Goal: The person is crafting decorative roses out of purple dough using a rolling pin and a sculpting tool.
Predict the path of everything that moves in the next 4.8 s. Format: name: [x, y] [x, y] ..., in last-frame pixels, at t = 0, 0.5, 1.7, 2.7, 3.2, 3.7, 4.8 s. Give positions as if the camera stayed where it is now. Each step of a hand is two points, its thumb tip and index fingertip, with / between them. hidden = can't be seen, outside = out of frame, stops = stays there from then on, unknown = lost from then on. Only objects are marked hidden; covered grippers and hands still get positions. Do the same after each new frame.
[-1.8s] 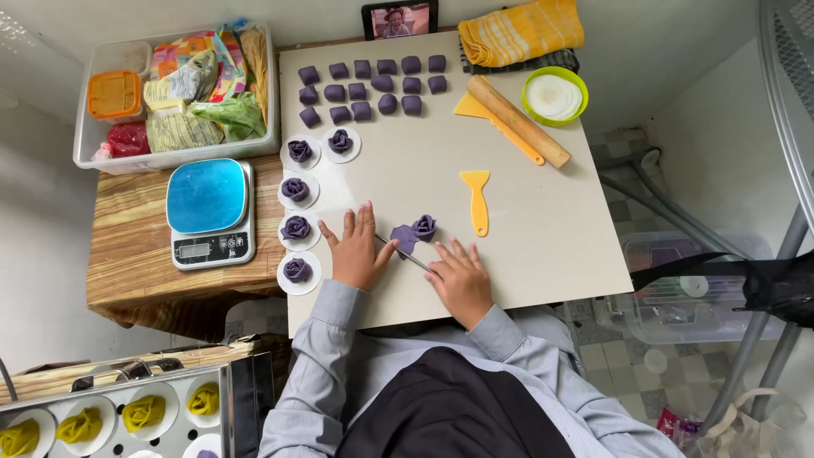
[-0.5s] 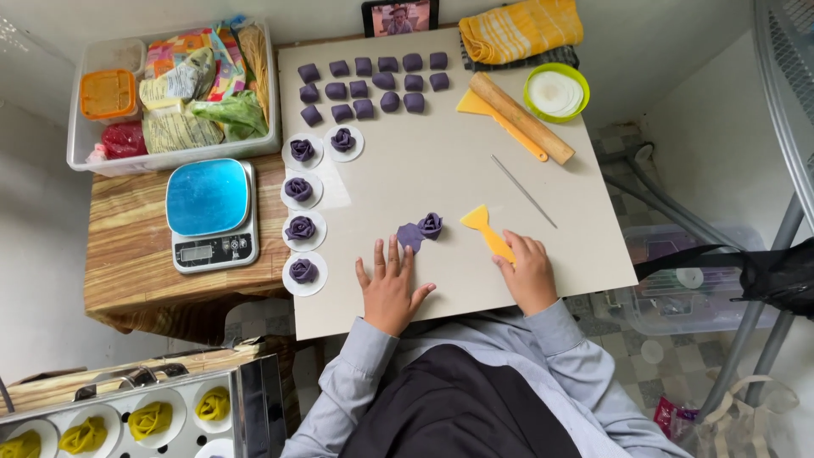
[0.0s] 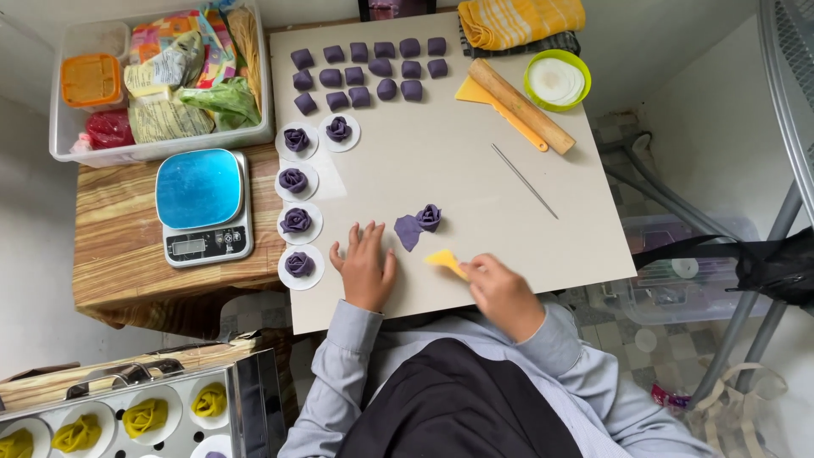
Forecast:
small yellow plastic scraper: [455, 267] [413, 296] [408, 269] [411, 255] [502, 222] stops
left hand: [389, 250]/[383, 225] [377, 245]/[380, 229] [376, 240]/[380, 230] [399, 247]/[393, 218] [404, 241]/[404, 238] [411, 229]/[406, 235] [417, 229]/[411, 207]
right hand: [476, 279]/[460, 271] [417, 303]/[418, 301] [402, 286]/[405, 280] [404, 259]/[407, 256] [505, 218]/[507, 220] [511, 210]/[513, 210] [507, 211]/[508, 210]

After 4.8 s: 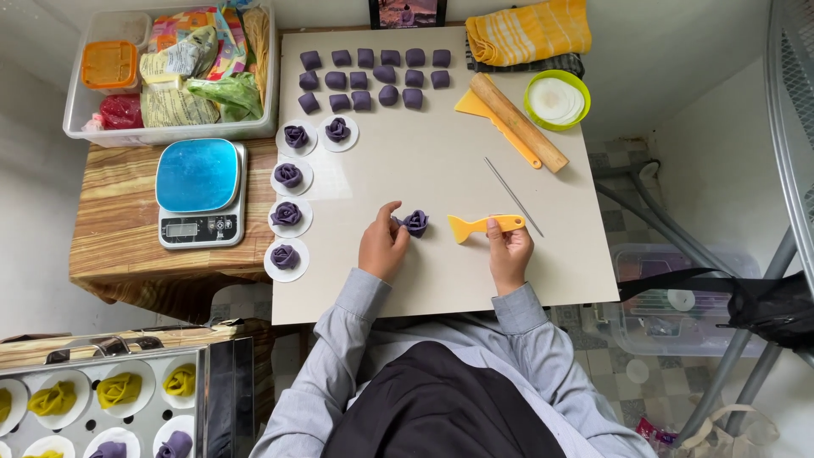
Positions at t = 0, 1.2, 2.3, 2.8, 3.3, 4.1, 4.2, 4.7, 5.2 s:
left hand: [401, 230]/[398, 208] [406, 231]/[409, 200] [393, 218]/[398, 209] [393, 214]/[395, 207] [396, 212]/[396, 211] [400, 212]/[404, 201] [400, 212]/[403, 199] [400, 210]/[402, 193] [406, 216]/[407, 189]

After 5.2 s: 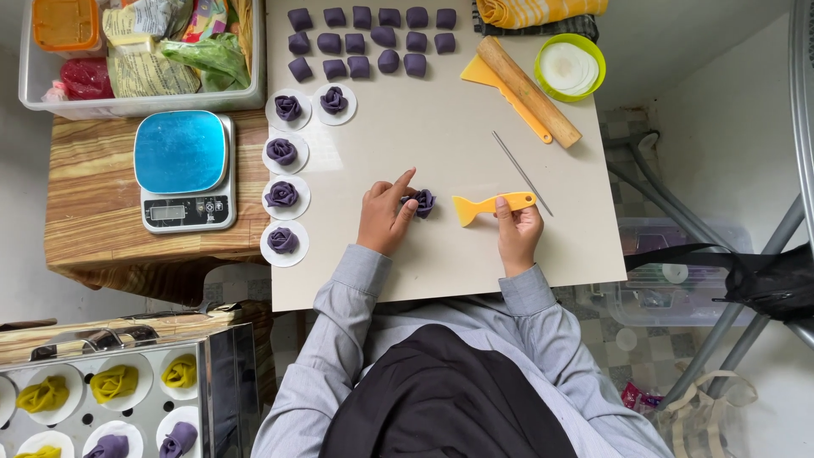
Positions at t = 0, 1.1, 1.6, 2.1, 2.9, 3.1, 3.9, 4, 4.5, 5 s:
left hand: [414, 200]/[414, 170] [416, 212]/[413, 168] [405, 222]/[405, 174] [412, 220]/[405, 174] [425, 223]/[396, 176] [424, 220]/[389, 177] [427, 223]/[390, 175] [429, 225]/[389, 174] [420, 218]/[389, 177] [412, 216]/[392, 179]

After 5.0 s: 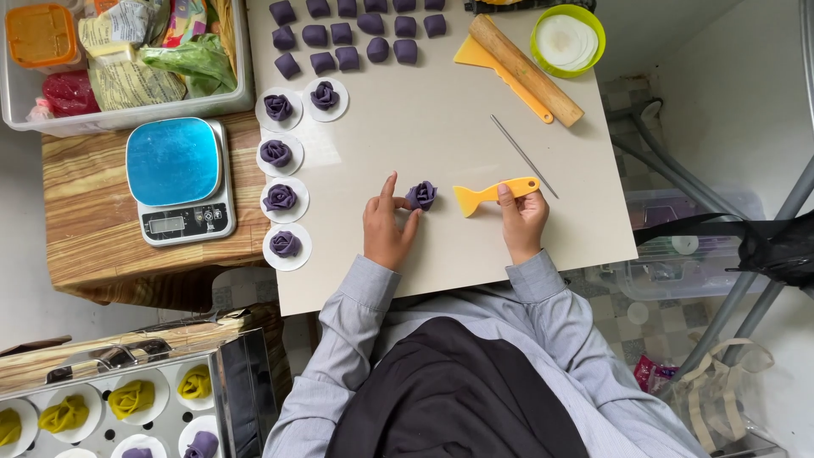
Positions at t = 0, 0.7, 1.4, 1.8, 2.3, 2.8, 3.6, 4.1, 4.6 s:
small yellow plastic scraper: [493, 193] [495, 193] [495, 192] [495, 193] [495, 193] [470, 231] [370, 219] [370, 186] [403, 151]
left hand: [415, 211]/[392, 175] [417, 210]/[402, 176] [431, 203]/[405, 165] [429, 203]/[405, 165] [432, 210]/[392, 171] [387, 200]/[365, 171] [314, 207]/[313, 185] [319, 205]/[320, 183] [326, 199]/[330, 179]
right hand: [502, 186]/[503, 186] [503, 186]/[504, 186] [504, 186]/[506, 186] [504, 187]/[506, 185] [503, 187]/[506, 185] [463, 234]/[464, 230] [363, 224]/[360, 219] [368, 202]/[373, 174] [395, 159]/[403, 142]

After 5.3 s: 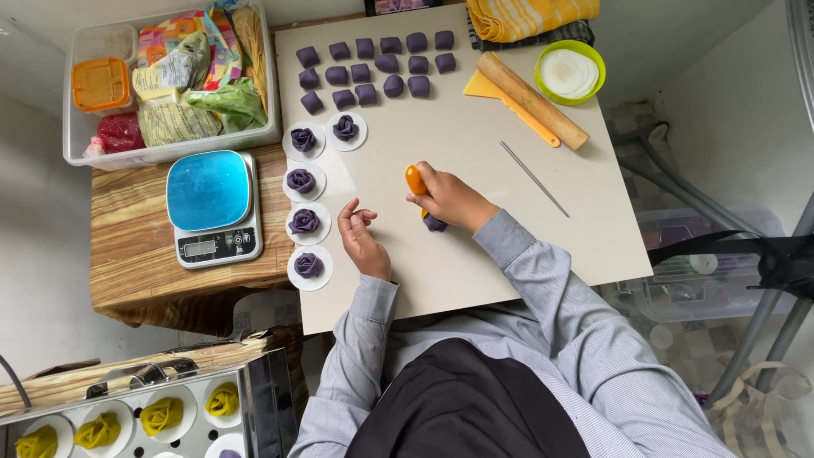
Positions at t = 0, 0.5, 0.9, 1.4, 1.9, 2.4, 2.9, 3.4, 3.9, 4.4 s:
small yellow plastic scraper: [418, 190] [468, 248] [438, 260] [433, 260] [418, 262] [444, 255] [465, 246] [457, 250] [451, 260] [448, 253]
left hand: [351, 219]/[355, 201] [420, 226]/[407, 199] [418, 230]/[410, 197] [416, 231]/[411, 199] [378, 225]/[390, 195] [392, 224]/[397, 197] [420, 236]/[411, 198] stops
right hand: [410, 196]/[416, 180] [459, 255]/[461, 246] [431, 266]/[432, 261] [429, 264]/[429, 259] [415, 263]/[415, 260] [437, 263]/[436, 255] [463, 248]/[458, 250] [452, 254]/[446, 249] [446, 264]/[441, 257] [441, 257]/[437, 254]

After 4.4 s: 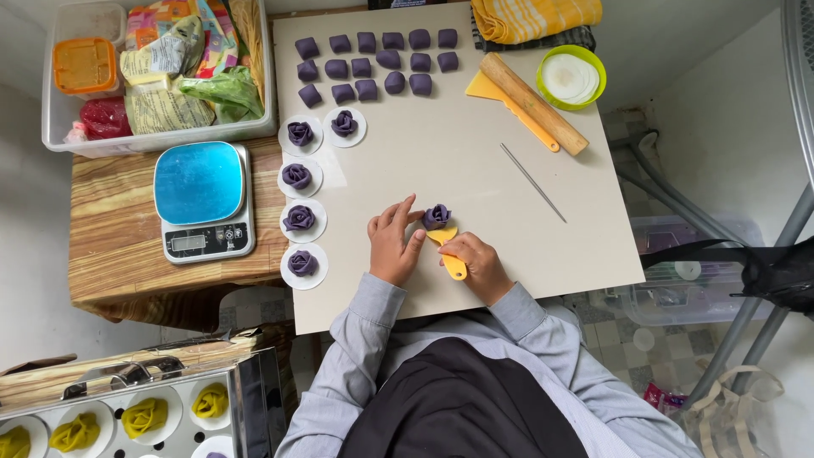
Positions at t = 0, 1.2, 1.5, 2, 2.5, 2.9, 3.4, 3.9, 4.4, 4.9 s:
small yellow plastic scraper: [450, 253] [448, 255] [458, 257] [457, 245] [454, 237] [453, 242] [484, 223] [480, 220] [501, 219] [498, 197]
purple dough rose: [436, 218] [438, 213] [437, 215] [437, 213] [435, 205] [423, 200] [421, 197] [428, 199] [438, 212] [440, 211]
left hand: [421, 230]/[415, 196] [431, 230]/[414, 197] [433, 237]/[415, 197] [425, 240]/[416, 197] [424, 239]/[413, 196] [405, 224]/[397, 194] [422, 229]/[417, 207] [438, 238]/[433, 201] [442, 234]/[418, 203] [448, 228]/[437, 204]
right hand: [443, 258]/[439, 254] [437, 258]/[437, 253] [447, 260]/[450, 255] [448, 252]/[450, 248] [450, 246]/[442, 236] [449, 250]/[444, 240] [481, 225]/[477, 215] [476, 225]/[473, 212] [503, 223]/[512, 212] [498, 211]/[509, 203]

